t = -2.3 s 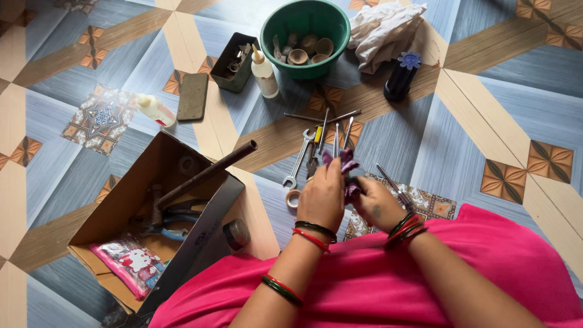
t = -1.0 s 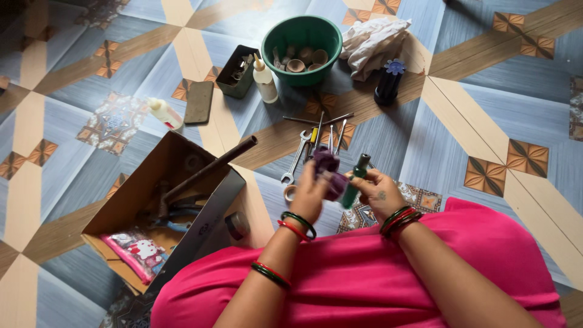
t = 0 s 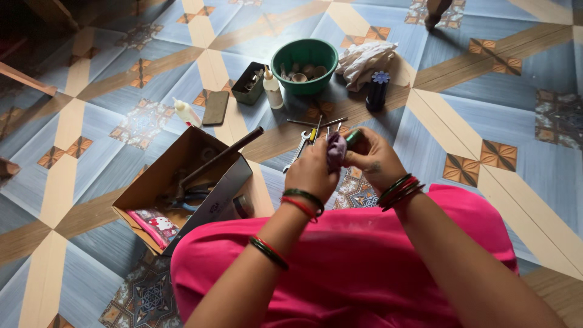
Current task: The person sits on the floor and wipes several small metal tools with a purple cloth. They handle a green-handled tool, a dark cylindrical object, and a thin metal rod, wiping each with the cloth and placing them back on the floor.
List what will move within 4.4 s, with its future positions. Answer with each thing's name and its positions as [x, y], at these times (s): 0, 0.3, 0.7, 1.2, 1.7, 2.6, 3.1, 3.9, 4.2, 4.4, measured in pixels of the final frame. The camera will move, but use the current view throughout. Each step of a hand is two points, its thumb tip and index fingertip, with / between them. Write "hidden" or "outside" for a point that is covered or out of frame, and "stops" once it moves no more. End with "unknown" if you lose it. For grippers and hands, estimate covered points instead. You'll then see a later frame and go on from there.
purple cloth: [335, 151] [336, 161] [353, 137] [378, 140] [390, 146] [348, 164] [329, 149] [332, 142] [323, 145] [320, 145]
green-handled tool: [352, 138] [359, 134] [382, 125] [396, 129] [407, 133] [368, 172] [349, 191] [354, 168] [338, 171] [340, 169]
left hand: [335, 168]/[323, 147] [339, 167]/[339, 159] [338, 160]/[334, 132] [355, 162]/[358, 129] [375, 165]/[367, 138] [344, 169]/[330, 148] [326, 150]/[326, 142] [327, 147]/[325, 133] [312, 148]/[310, 138] [314, 147]/[308, 142]
right hand: [341, 150]/[342, 139] [350, 145]/[348, 136] [373, 127]/[372, 125] [387, 132]/[379, 129] [400, 135]/[390, 130] [352, 192]/[356, 150] [348, 182]/[335, 171] [360, 153]/[349, 174] [333, 172]/[341, 177] [334, 174]/[345, 172]

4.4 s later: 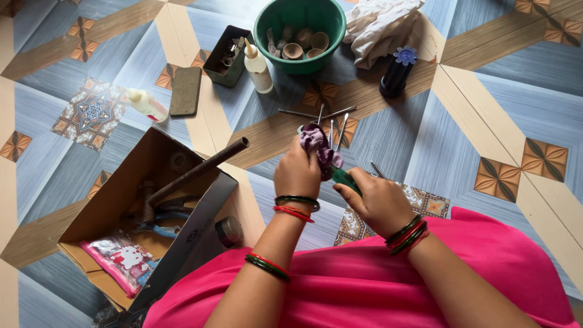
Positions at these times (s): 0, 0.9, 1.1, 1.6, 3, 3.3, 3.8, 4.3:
purple cloth: [320, 148] [325, 149] [301, 147] [314, 148] [317, 147] [316, 149] [317, 148] [304, 141]
green-handled tool: [344, 179] [342, 186] [335, 176] [342, 177] [346, 173] [345, 173] [342, 169] [352, 167]
left hand: [312, 151]/[305, 144] [320, 136]/[317, 147] [292, 131]/[298, 146] [307, 137]/[307, 130] [322, 142]/[312, 142] [322, 148]/[310, 148] [325, 142]/[323, 136] [305, 130]/[307, 127]
right hand: [338, 187]/[349, 182] [344, 193]/[344, 203] [349, 186]/[343, 197] [343, 184]/[346, 194] [345, 180]/[348, 180] [343, 182]/[349, 178] [355, 175]/[348, 192] [366, 161]/[353, 185]

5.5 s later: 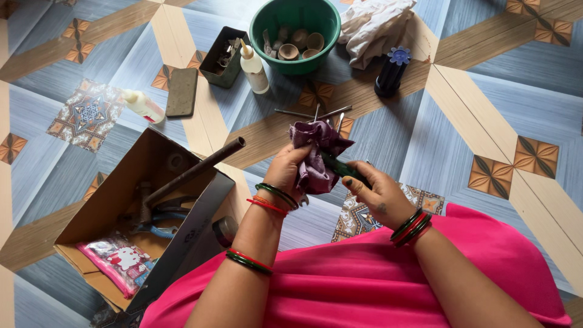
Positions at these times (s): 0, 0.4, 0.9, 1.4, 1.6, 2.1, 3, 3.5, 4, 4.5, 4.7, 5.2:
purple cloth: [318, 153] [305, 150] [325, 157] [299, 145] [306, 151] [326, 172] [338, 171] [343, 169] [328, 202] [348, 172] [329, 195] [331, 171]
green-handled tool: [343, 170] [337, 164] [341, 155] [330, 163] [345, 152] [337, 157] [333, 150] [351, 163] [350, 180] [358, 171] [349, 180] [350, 169]
left hand: [309, 144]/[317, 141] [301, 145]/[301, 131] [338, 155]/[334, 152] [296, 143]/[287, 121] [299, 151]/[316, 140] [330, 170]/[321, 138] [336, 157]/[342, 150] [343, 176]/[335, 165] [347, 193]/[349, 186] [347, 179]/[340, 170] [348, 194]/[347, 187] [345, 157]/[328, 158]
right hand: [345, 180]/[341, 171] [344, 178]/[336, 172] [349, 175]/[346, 159] [342, 182]/[333, 168] [355, 170]/[342, 164] [343, 180]/[340, 153] [355, 178]/[338, 174] [370, 154]/[358, 160] [357, 177]/[351, 174] [358, 168]/[356, 171] [359, 173]/[353, 173] [373, 156]/[366, 163]

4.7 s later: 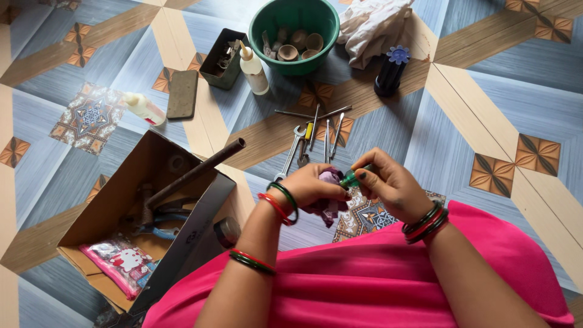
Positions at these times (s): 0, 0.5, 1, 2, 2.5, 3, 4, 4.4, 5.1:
purple cloth: [330, 195] [331, 170] [326, 156] [323, 167] [327, 178] [350, 179] [324, 167] [325, 165] [326, 159]
green-handled tool: [350, 179] [351, 168] [354, 163] [351, 162] [364, 160] [370, 157] [354, 174] [355, 190] [355, 190]
left hand: [349, 194]/[348, 186] [346, 156]/[328, 157] [343, 153]/[321, 139] [315, 142]/[326, 144] [334, 154]/[337, 161] [357, 185]/[351, 156] [337, 160]/[320, 154] [322, 152]/[315, 145] [317, 146]/[313, 140]
right hand: [360, 172]/[354, 172] [374, 154]/[367, 161] [384, 152]/[375, 167] [384, 149]/[375, 156] [370, 157]/[359, 153] [360, 162]/[356, 167] [350, 183]/[364, 177] [351, 156]/[369, 149] [386, 87]/[390, 62]

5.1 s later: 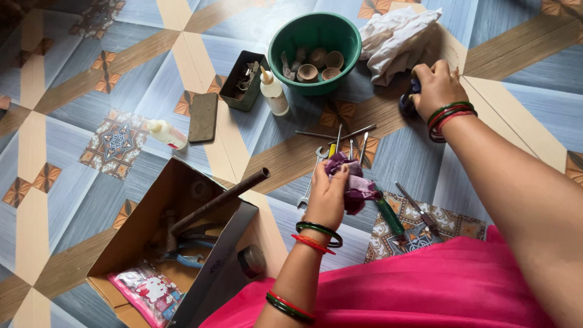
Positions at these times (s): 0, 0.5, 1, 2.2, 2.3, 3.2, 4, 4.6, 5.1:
purple cloth: [352, 182] [331, 168] [394, 178] [422, 205] [420, 205] [398, 200] [356, 186] [337, 183] [335, 181]
dark blue cylinder with flower-shaped end: [413, 97] [412, 168] [425, 207] [444, 217] [442, 216] [437, 203] [420, 208] [411, 209] [408, 204]
left hand: [342, 169]/[337, 162] [318, 156]/[320, 152] [409, 205]/[387, 175] [421, 232]/[423, 217] [418, 231]/[418, 215] [394, 219]/[396, 196] [375, 192]/[369, 187] [352, 181]/[352, 181] [351, 178]/[348, 181]
right hand: [412, 100]/[416, 74] [451, 148]/[429, 147] [429, 169]/[411, 181] [415, 176]/[399, 178] [417, 175]/[400, 181] [436, 162]/[426, 178] [427, 165]/[411, 173] [397, 200]/[398, 174] [403, 191]/[400, 173]

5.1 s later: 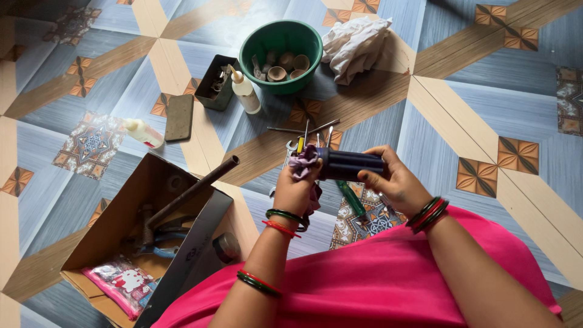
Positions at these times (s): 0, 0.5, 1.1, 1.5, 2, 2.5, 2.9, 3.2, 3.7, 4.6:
purple cloth: [306, 168] [306, 166] [285, 161] [329, 162] [318, 175] [277, 171] [311, 172] [309, 171] [307, 162] [331, 166]
dark blue cylinder with flower-shaped end: [351, 166] [346, 169] [330, 177] [358, 185] [338, 187] [329, 172] [318, 166] [322, 160] [324, 160] hidden
left hand: [320, 164]/[318, 168] [319, 166]/[316, 168] [291, 153]/[293, 157] [346, 180]/[345, 155] [316, 167]/[310, 157] [255, 145]/[269, 147] [322, 161]/[308, 153] [330, 161]/[328, 157] [336, 173]/[312, 155] [343, 179]/[325, 148]
right hand: [364, 172]/[363, 158] [365, 161]/[357, 172] [335, 199]/[348, 172] [346, 186]/[337, 174] [334, 201]/[329, 174] [344, 188]/[336, 162] [325, 202]/[338, 164] [336, 191]/[329, 173] [354, 168]/[354, 159] [336, 188]/[337, 173]

